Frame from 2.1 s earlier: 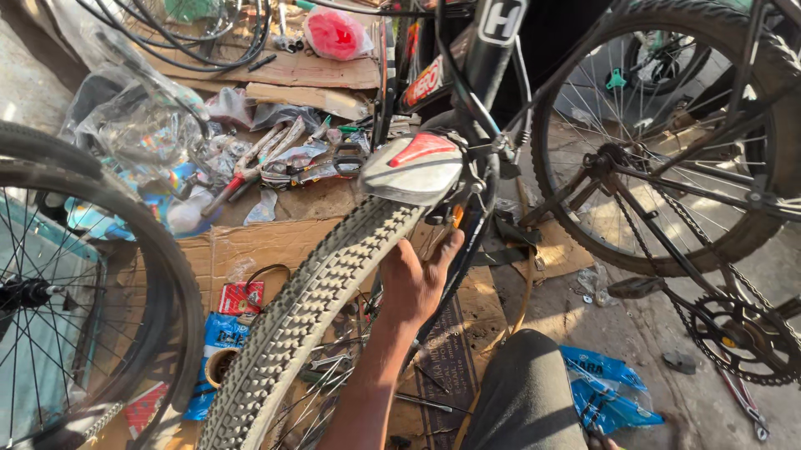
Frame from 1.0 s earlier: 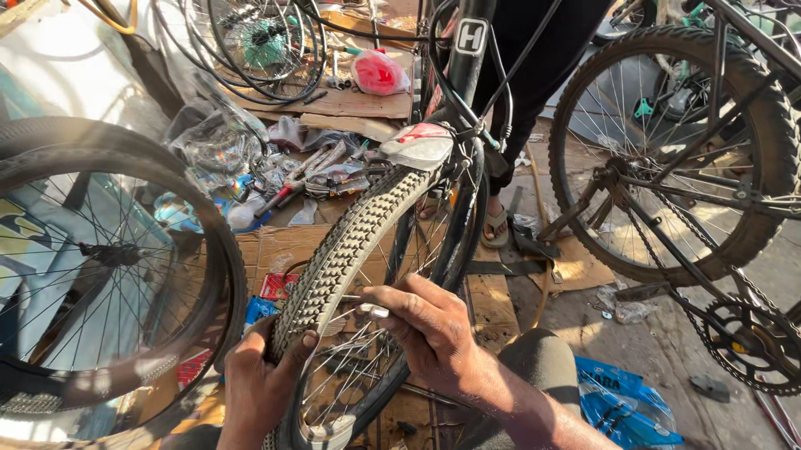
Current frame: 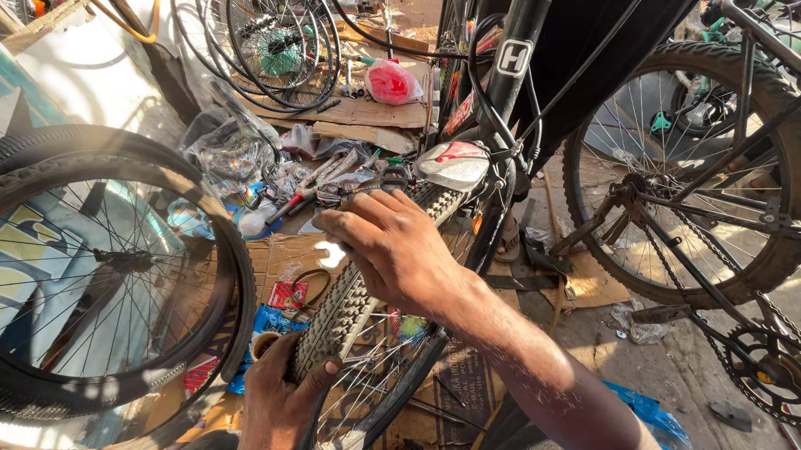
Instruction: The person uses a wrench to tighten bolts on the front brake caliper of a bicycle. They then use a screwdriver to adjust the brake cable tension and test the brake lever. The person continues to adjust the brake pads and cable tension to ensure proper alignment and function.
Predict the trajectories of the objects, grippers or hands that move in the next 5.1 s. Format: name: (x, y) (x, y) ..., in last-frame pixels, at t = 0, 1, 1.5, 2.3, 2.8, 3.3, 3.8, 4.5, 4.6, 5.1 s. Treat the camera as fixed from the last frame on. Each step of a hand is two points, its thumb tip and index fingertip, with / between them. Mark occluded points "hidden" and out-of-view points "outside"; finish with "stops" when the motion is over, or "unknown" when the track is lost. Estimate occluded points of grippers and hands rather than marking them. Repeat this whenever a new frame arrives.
black bicycle with knobby front tire: (432, 212) (425, 208) (425, 207) (422, 208) (426, 208) (405, 217) (451, 198) (423, 198) (446, 199) (484, 194)
small silver open-end wrench: (335, 254) (326, 247) (325, 246) (321, 247) (323, 244) (473, 322) (477, 343) (469, 342) (466, 335) (495, 328)
left hand: (337, 359)/(306, 337) (334, 355)/(308, 335) (333, 354)/(305, 333) (329, 355)/(301, 333) (330, 359)/(298, 329) (327, 378)/(308, 343) (405, 299)/(376, 261) (336, 441)/(336, 400) (383, 427)/(373, 390) (480, 332)/(458, 298)
right hand: (348, 249)/(324, 221) (345, 251)/(326, 224) (343, 248)/(324, 222) (340, 249)/(319, 221) (338, 244)/(322, 218) (460, 317)/(455, 304) (476, 349)/(477, 348) (469, 343)/(462, 331) (469, 341)/(464, 332) (493, 335)/(491, 326)

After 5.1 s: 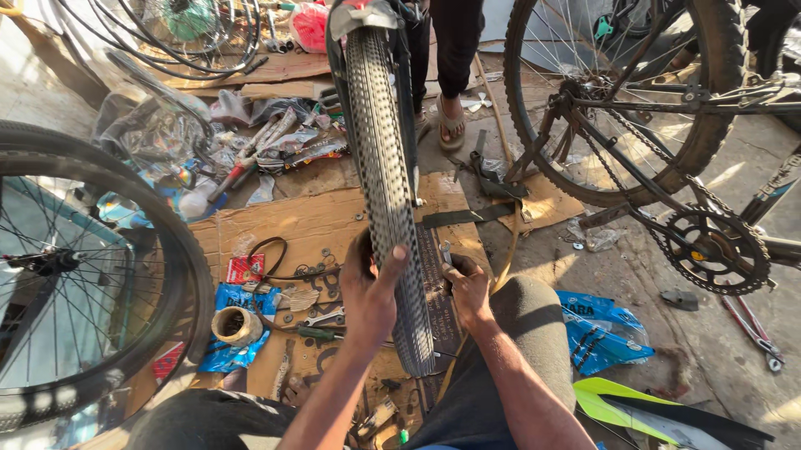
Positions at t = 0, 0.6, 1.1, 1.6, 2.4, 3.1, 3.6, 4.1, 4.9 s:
black bicycle with knobby front tire: (378, 112) (370, 122) (369, 108) (378, 88) (418, 136) (412, 126) (413, 126) (410, 135) (410, 135)
small silver open-end wrench: (447, 257) (447, 240) (455, 240) (453, 252) hidden hidden hidden hidden (494, 259)
left hand: (398, 250)/(383, 228) (416, 290)/(369, 265) (413, 243)/(370, 216) (406, 220)/(370, 190) (487, 341)/(446, 287) (483, 347)/(429, 284) (485, 345)/(427, 283) (425, 314)/(416, 294) (327, 246)/(325, 275)
right hand: (445, 264)/(443, 256) (441, 247)/(438, 244) (446, 245)/(446, 240) (446, 257)/(444, 253) (430, 298)/(425, 293) (432, 298)/(429, 303) (429, 292)/(427, 302) (451, 268)/(445, 283) (489, 259)/(482, 275)

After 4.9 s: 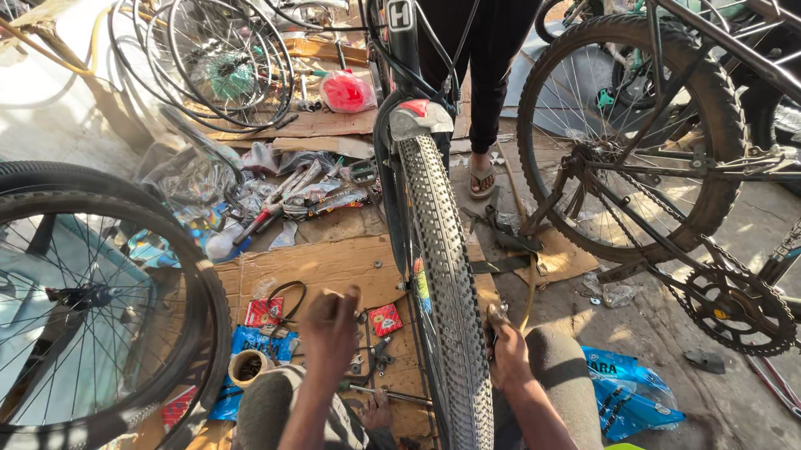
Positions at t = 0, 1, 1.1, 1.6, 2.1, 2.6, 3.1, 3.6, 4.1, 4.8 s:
black bicycle with knobby front tire: (428, 190) (428, 190) (428, 190) (398, 207) (398, 209) (398, 207) (405, 208) (412, 203) (417, 205) (406, 202)
small silver open-end wrench: (502, 310) (518, 291) (508, 311) (483, 270) (453, 218) (458, 219) (462, 223) (467, 223) (470, 224) (460, 221)
left hand: (345, 287)/(340, 314) (336, 301)/(333, 321) (337, 302)/(337, 318) (446, 378)/(382, 314) (432, 393)/(387, 329) (435, 403)/(386, 333) (433, 409)/(390, 337) (426, 401)/(371, 340) (434, 403)/(387, 334) (431, 402)/(399, 338)
right hand: (497, 310)/(489, 325) (506, 287)/(505, 308) (499, 296)/(496, 308) (474, 261)/(462, 266) (452, 213)/(443, 222) (451, 214)/(442, 235) (455, 217)/(452, 238) (461, 216)/(456, 236) (462, 217)/(453, 227) (454, 214)/(447, 229)

